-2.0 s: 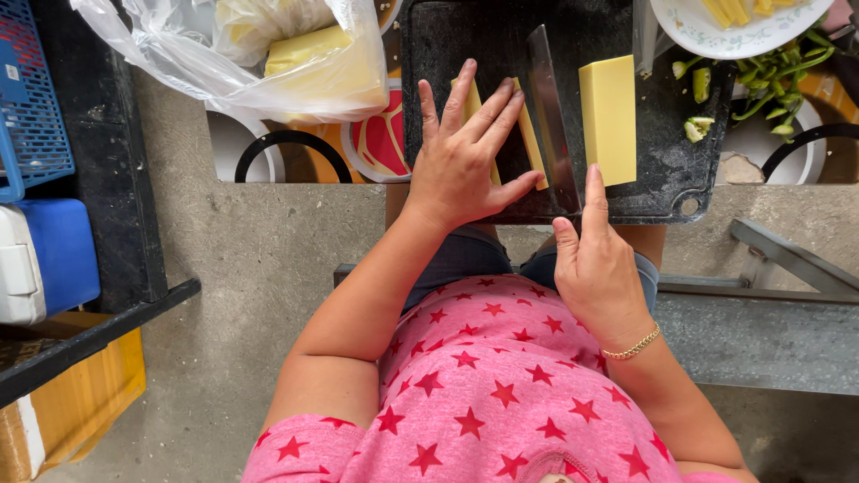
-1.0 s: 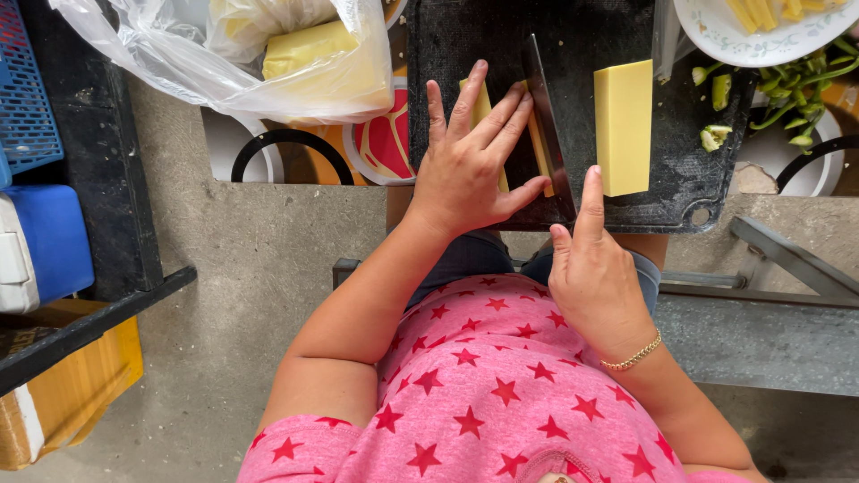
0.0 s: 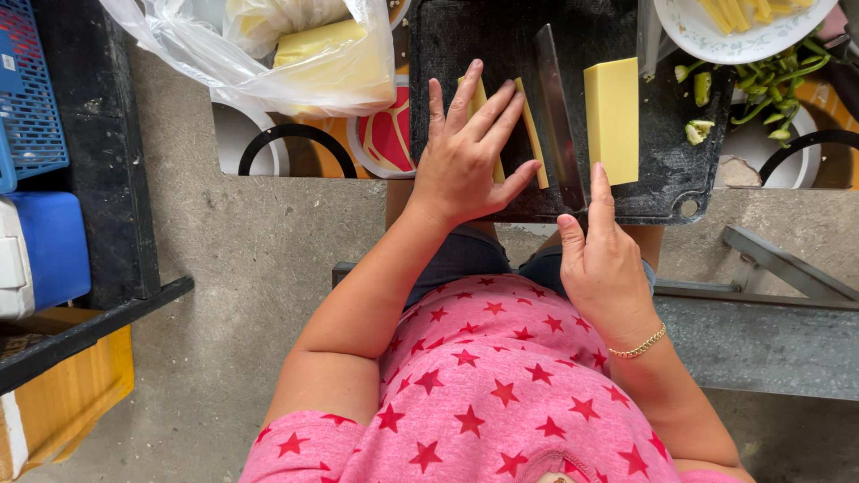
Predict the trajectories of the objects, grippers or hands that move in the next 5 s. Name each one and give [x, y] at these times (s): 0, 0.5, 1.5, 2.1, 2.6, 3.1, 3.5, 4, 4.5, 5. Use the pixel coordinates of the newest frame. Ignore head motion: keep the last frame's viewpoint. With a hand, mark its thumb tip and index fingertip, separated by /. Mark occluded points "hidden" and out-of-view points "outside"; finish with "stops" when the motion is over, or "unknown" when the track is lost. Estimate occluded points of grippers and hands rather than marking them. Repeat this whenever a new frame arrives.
large kitchen knife with dark blue handle: [560, 129] [574, 127] [551, 125] [551, 127] [551, 124] [554, 123] [608, 124] [610, 131] [601, 143] [609, 147]
thin yellow cheese strips: [533, 137] [537, 129] hidden hidden [544, 130] [544, 130] [577, 114] [577, 117] [560, 121] [562, 112]
left hand: [537, 165]/[520, 96] [538, 171]/[534, 111] unknown
right hand: [563, 215]/[605, 161] [574, 215]/[614, 161] [552, 214]/[589, 158] [552, 216]/[595, 159] [555, 216]/[604, 154] [557, 211]/[602, 152] [602, 208]/[604, 167] [603, 230]/[605, 181] [595, 245]/[610, 193] [607, 251]/[606, 199]

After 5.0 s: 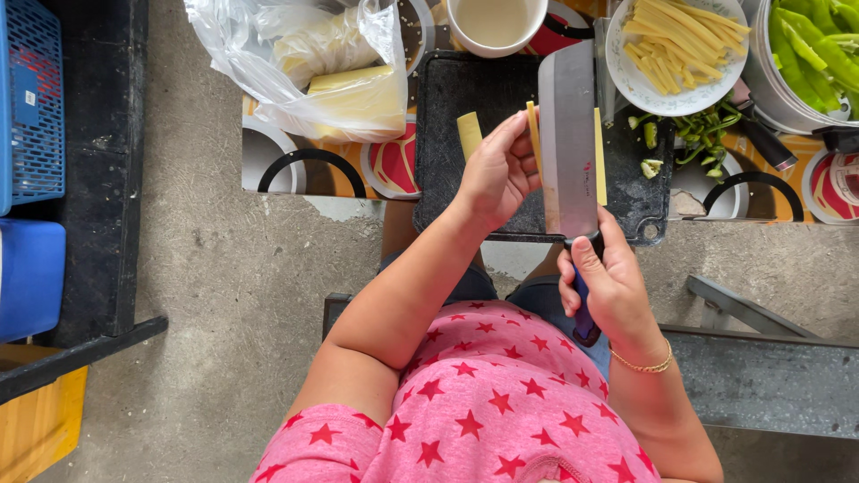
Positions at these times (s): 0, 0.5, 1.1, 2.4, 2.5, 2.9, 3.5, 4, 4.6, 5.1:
large kitchen knife with dark blue handle: [570, 158] [577, 171] [584, 176] [752, 215] [760, 224] [802, 250] [578, 180] [501, 160] [495, 154] [498, 145]
thin yellow cheese strips: [534, 141] [538, 167] [538, 173] [571, 83] [645, 12] hidden hidden hidden hidden hidden
narrow yellow cheese slab: [471, 138] [471, 138] [471, 138] [471, 138] [471, 138] [471, 138] [471, 138] [483, 154] [485, 151] [493, 153]
left hand: [517, 117]/[545, 114] [540, 132]/[563, 129] [550, 140]/[567, 124] [606, 56]/[619, 42] [666, 23]/[668, 10] [668, 72]/[718, 28] [482, 155]/[488, 113] [482, 188]/[469, 121] [487, 186]/[473, 119] [490, 185]/[477, 119]
right hand: [576, 239]/[572, 203] [596, 243]/[579, 211] [606, 250]/[584, 219] [704, 305]/[705, 260] [707, 310]/[711, 266] [730, 325]/[744, 287] [573, 266]/[578, 233] [510, 236]/[523, 200] [505, 231]/[521, 190] [507, 232]/[520, 190]

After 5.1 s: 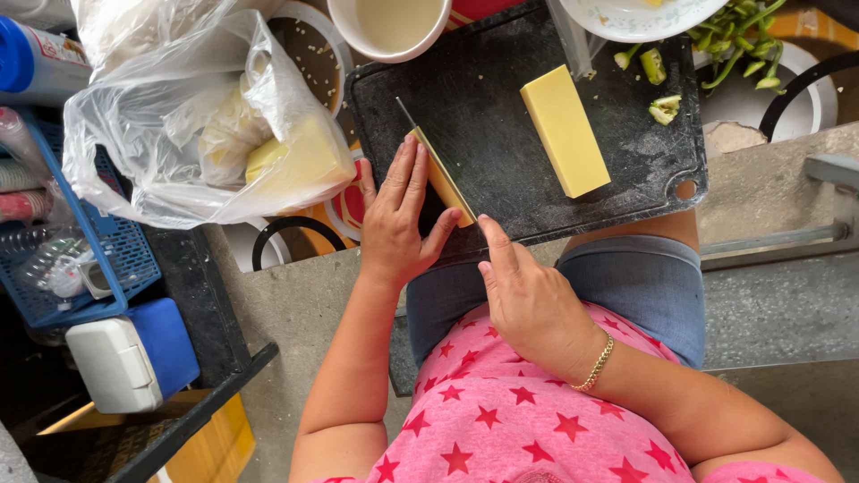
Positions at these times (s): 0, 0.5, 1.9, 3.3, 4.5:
large kitchen knife with dark blue handle: [446, 172] [448, 173] [436, 178] [499, 180] [497, 209]
narrow yellow cheese slab: [444, 181] [449, 175] [400, 192] [414, 207] [420, 214]
left hand: [459, 208]/[417, 144] [462, 206]/[420, 144] [444, 221]/[406, 161] [434, 228]/[455, 203] [410, 182]/[396, 148]
right hand: [483, 269]/[487, 214] [487, 268]/[490, 213] [465, 263]/[473, 198] [519, 271]/[527, 216] [530, 293]/[521, 243]

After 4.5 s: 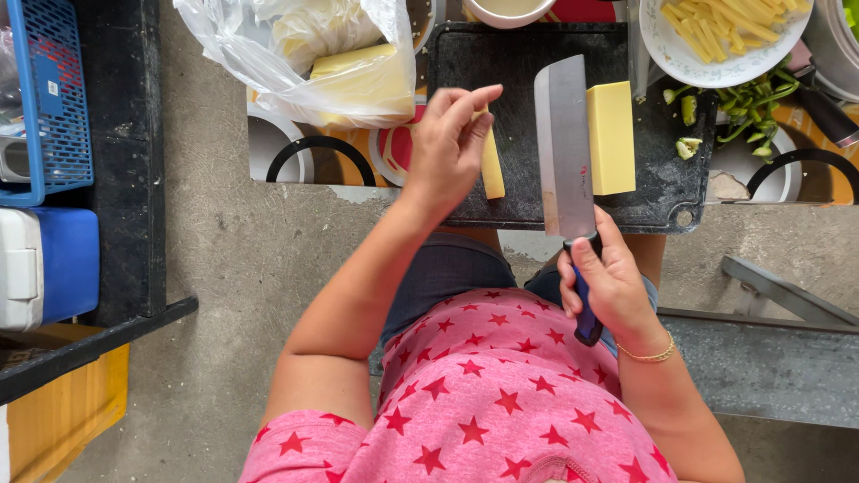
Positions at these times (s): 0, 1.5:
left hand: [493, 122]/[494, 85] [528, 110]/[532, 66]
right hand: [577, 241]/[572, 203] [584, 242]/[611, 184]

